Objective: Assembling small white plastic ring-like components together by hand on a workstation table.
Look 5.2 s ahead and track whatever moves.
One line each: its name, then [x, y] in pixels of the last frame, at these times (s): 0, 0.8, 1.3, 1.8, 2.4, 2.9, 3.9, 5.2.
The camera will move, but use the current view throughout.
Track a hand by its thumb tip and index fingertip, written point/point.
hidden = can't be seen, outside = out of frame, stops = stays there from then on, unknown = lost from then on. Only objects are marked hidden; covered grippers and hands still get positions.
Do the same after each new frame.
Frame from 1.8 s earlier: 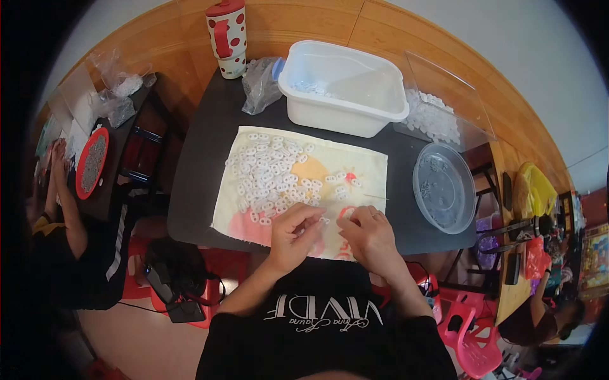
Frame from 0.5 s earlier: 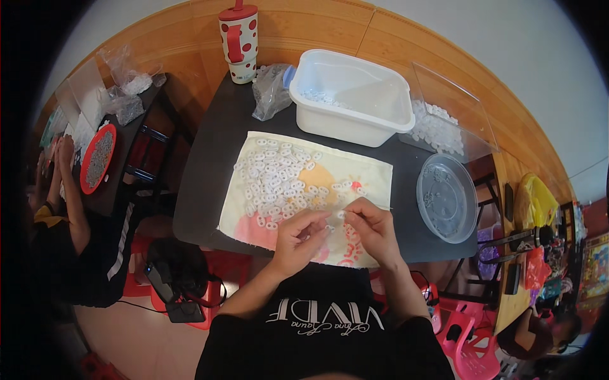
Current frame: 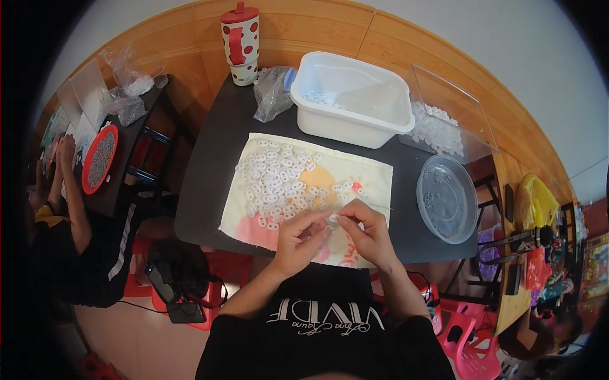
small white plastic ring piece: [332, 226] [329, 226] [331, 227] [331, 228] [332, 232] [332, 233] [336, 238] [334, 228]
left hand: [325, 233]/[331, 213] [323, 232]/[330, 217] [324, 231]/[330, 215] [326, 233]/[330, 217] [324, 238]/[330, 227] [324, 239]/[327, 231] [328, 247]/[334, 239] [328, 234]/[331, 223]
right hand: [340, 221]/[339, 220] [336, 226]/[338, 224] [338, 225]/[338, 227] [339, 225]/[338, 230] [339, 224]/[336, 231] [340, 224]/[336, 231] [345, 223]/[342, 230] [351, 221]/[350, 227]

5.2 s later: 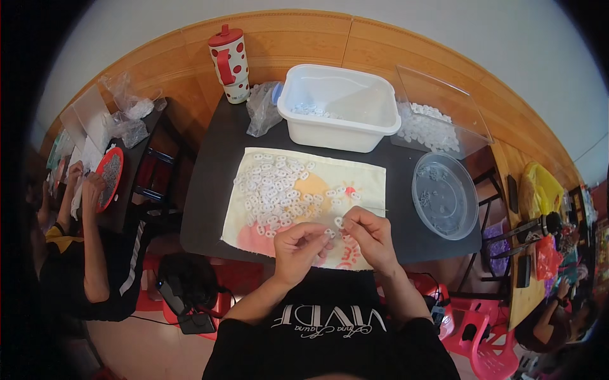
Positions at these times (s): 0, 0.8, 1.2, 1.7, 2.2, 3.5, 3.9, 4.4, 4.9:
small white plastic ring piece: [329, 233] [332, 238] [331, 240] [328, 237] [328, 235] [330, 219] stops
small white plastic ring piece: [339, 222] [334, 233] [332, 235] [330, 233] [329, 232] hidden hidden hidden [334, 216]
left hand: [324, 238]/[327, 228] [326, 243]/[327, 226] [327, 246]/[330, 229] [327, 245]/[329, 228] [324, 238]/[329, 225] [325, 227]/[333, 210] [325, 224]/[329, 217] [326, 226]/[331, 214] [326, 225]/[335, 203]
right hand: [345, 224]/[344, 230] [340, 235]/[342, 238] [337, 237]/[340, 242] [336, 238]/[335, 240] [336, 234]/[338, 235] [340, 224]/[339, 221] [339, 224]/[337, 219] [339, 223]/[336, 218] [341, 220]/[342, 218]

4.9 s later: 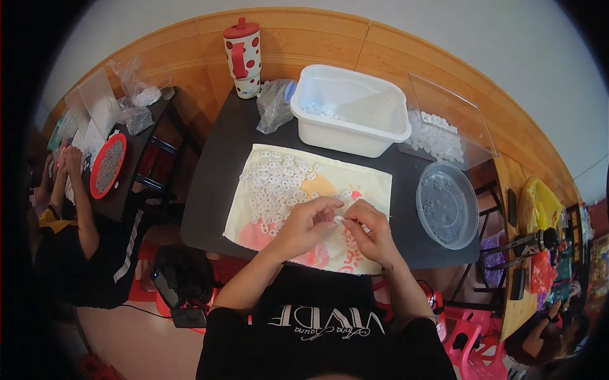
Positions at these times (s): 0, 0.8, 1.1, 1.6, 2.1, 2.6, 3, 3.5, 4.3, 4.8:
small white plastic ring piece: [337, 220] [334, 221] [333, 222] hidden hidden hidden [400, 158] hidden hidden hidden
left hand: [331, 227]/[341, 206] [328, 227]/[335, 213] [327, 227]/[333, 217] [322, 232]/[328, 227] [320, 234]/[323, 232] [322, 236]/[324, 234] [315, 228]/[328, 214] [306, 219]/[314, 209] [319, 234]/[325, 219] [342, 237]/[346, 233]
right hand: [347, 223]/[347, 221] [344, 225]/[343, 222] [344, 226]/[342, 224] [344, 233]/[342, 229] [340, 240]/[339, 234] [338, 240]/[339, 234] [408, 166]/[411, 169] [375, 211]/[376, 209] [340, 217]/[337, 212] [351, 243]/[353, 237]

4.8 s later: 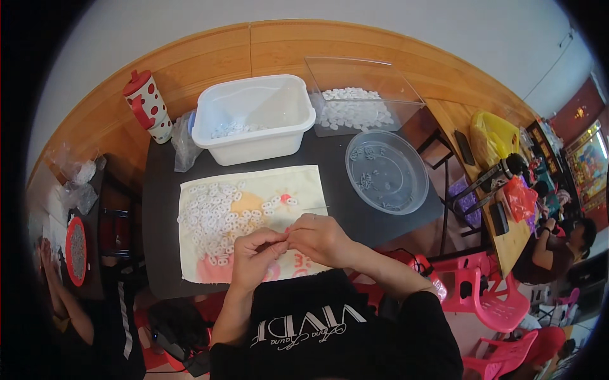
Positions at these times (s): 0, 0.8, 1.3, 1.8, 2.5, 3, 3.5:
small white plastic ring piece: hidden [277, 238] [281, 240] [282, 244] [280, 243] [231, 235] [244, 243]
left hand: [283, 244]/[286, 238] [274, 245]/[276, 233] [279, 248]/[276, 229] [280, 250]/[277, 229] [280, 251]/[276, 231] [232, 243]/[227, 231] [242, 249]/[240, 240]
right hand: [293, 246]/[292, 240] [400, 190]/[398, 190] [297, 236]/[294, 234] [289, 240]/[285, 240] [288, 234]/[283, 229] [293, 224]/[288, 220] [278, 246]/[272, 243]

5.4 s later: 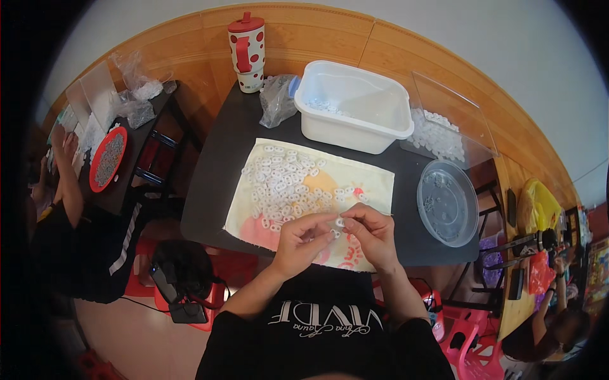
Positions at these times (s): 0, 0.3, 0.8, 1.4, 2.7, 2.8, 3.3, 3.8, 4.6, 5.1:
left hand: [330, 238]/[336, 215] [331, 239]/[335, 216] [330, 238]/[334, 215] [329, 236]/[333, 215] [316, 239]/[322, 234] [315, 240]/[321, 236] [315, 240]/[320, 237] [318, 237]/[326, 221] [255, 150]/[258, 141] [256, 143]/[255, 137]
right hand: [346, 223]/[342, 216] [344, 222]/[342, 216] [342, 222]/[340, 218] [338, 227]/[338, 223] [337, 244]/[332, 238] [337, 245]/[332, 239] [337, 246]/[332, 241] [360, 222]/[357, 220] [386, 183]/[384, 174] [379, 168]/[376, 160]

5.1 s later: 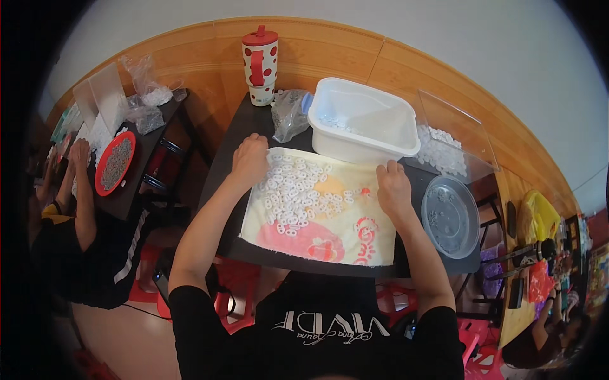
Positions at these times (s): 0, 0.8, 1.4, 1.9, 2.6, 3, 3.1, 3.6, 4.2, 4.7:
small white plastic ring piece: hidden hidden hidden hidden hidden [333, 223] [335, 224] [345, 226] [349, 229] [350, 232]
left hand: [265, 157]/[264, 151] [325, 235]/[334, 222] [328, 228]/[338, 214] [324, 228]/[333, 218] [330, 221]/[338, 216] [331, 228]/[335, 217] [332, 229]/[336, 218] [339, 231]/[347, 220] [342, 233]/[352, 224] [344, 236]/[353, 228]
right hand: [384, 183]/[382, 176] [353, 234]/[351, 230] [405, 230]/[406, 226] [460, 185]/[460, 182] [439, 221]/[438, 219] [442, 220]/[442, 217] [443, 217]/[443, 214] [360, 232]/[355, 225] [356, 236]/[358, 225] [356, 236]/[359, 227]

